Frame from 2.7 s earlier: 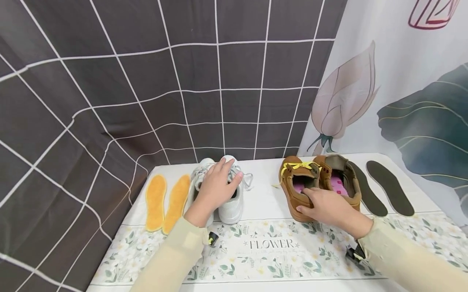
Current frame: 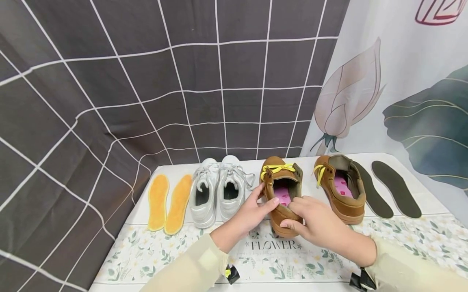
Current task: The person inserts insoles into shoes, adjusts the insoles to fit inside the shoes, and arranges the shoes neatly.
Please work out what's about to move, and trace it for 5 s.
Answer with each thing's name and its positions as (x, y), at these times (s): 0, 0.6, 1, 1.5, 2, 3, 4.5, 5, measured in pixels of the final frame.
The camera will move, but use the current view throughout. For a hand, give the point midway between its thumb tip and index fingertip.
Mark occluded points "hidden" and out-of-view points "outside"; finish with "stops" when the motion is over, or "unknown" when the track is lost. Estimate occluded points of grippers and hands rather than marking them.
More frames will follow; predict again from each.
brown shoe with yellow laces: (282, 195) (272, 202) (271, 208) stops
left hand: (274, 191) (267, 198) (265, 204) (263, 200) stops
right hand: (292, 226) (280, 234) (277, 241) (277, 241) (277, 240) (289, 224) (386, 171) (403, 181)

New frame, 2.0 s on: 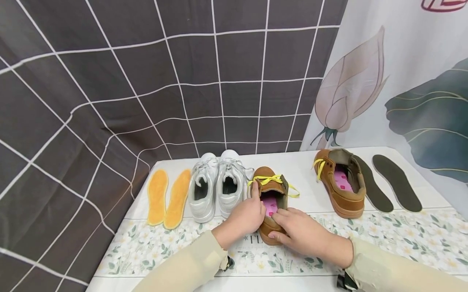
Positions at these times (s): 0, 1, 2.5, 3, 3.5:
right hand: (276, 234) (288, 219) (387, 165) (404, 175) (402, 178)

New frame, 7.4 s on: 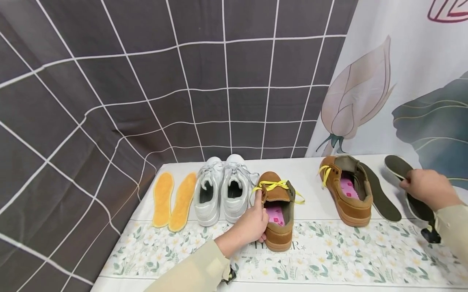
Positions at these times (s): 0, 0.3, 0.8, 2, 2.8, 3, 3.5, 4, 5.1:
dark olive insole: (409, 187) (411, 176) (378, 175) (320, 236) (290, 227) (288, 225) (281, 222) stops
right hand: (415, 186) (418, 176) (378, 170) (310, 231) (291, 217) (288, 215) (284, 211) (281, 207) (277, 218)

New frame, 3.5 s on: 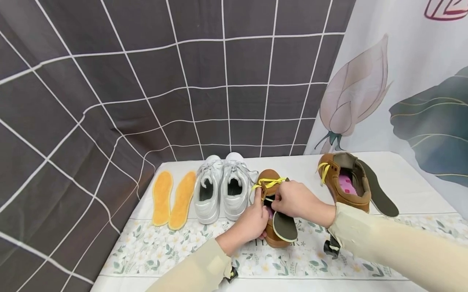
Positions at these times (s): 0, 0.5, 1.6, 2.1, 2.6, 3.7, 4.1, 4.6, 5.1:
dark olive insole: (282, 218) (280, 215) (282, 216) (284, 216) (284, 216) (278, 207) (275, 205) stops
right hand: (284, 207) (281, 204) (277, 215) (277, 212) (278, 210) (278, 218) (280, 219) (291, 214) (282, 218)

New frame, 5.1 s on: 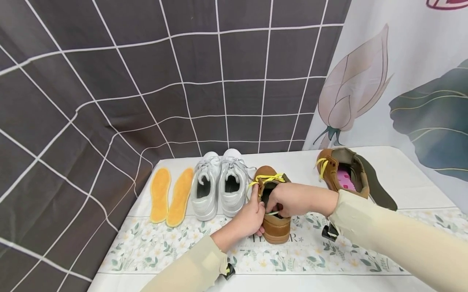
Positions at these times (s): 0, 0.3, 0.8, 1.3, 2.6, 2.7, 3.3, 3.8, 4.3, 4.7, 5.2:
brown shoe with yellow laces: (275, 204) (275, 204) (275, 204) (275, 204) (274, 204) (275, 204) (273, 204) (275, 201) (284, 182) (299, 174) (303, 180)
dark olive insole: (270, 199) (268, 199) (268, 194) (267, 192) (267, 192) (267, 192) (273, 200) (274, 200) (288, 183) (301, 174) (305, 177)
left hand: (263, 192) (263, 192) (264, 192) (263, 192) (262, 192) (263, 192) (262, 197) (265, 201) (276, 185) (289, 179) (298, 185)
right hand: (279, 215) (285, 217) (285, 215) (279, 216) (274, 210) (273, 211) (275, 229) (283, 230) (300, 210) (310, 199) (313, 200)

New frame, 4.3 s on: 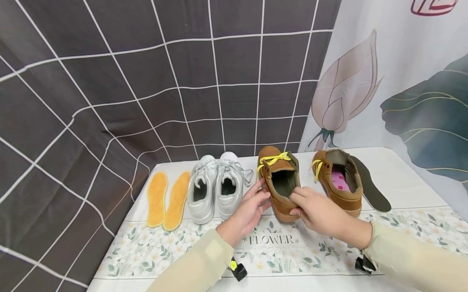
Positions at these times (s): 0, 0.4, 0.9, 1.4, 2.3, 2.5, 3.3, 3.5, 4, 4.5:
brown shoe with yellow laces: (279, 183) (293, 176) (298, 181) stops
dark olive insole: (283, 185) (295, 176) (300, 179) stops
left hand: (271, 187) (284, 181) (293, 187) (295, 188) (295, 189) (294, 191) (278, 193) (275, 196) (271, 199) (265, 196)
right hand: (295, 211) (304, 200) (308, 201) (311, 201) (313, 202) (313, 202) (324, 196) (338, 195) (348, 205) (350, 206)

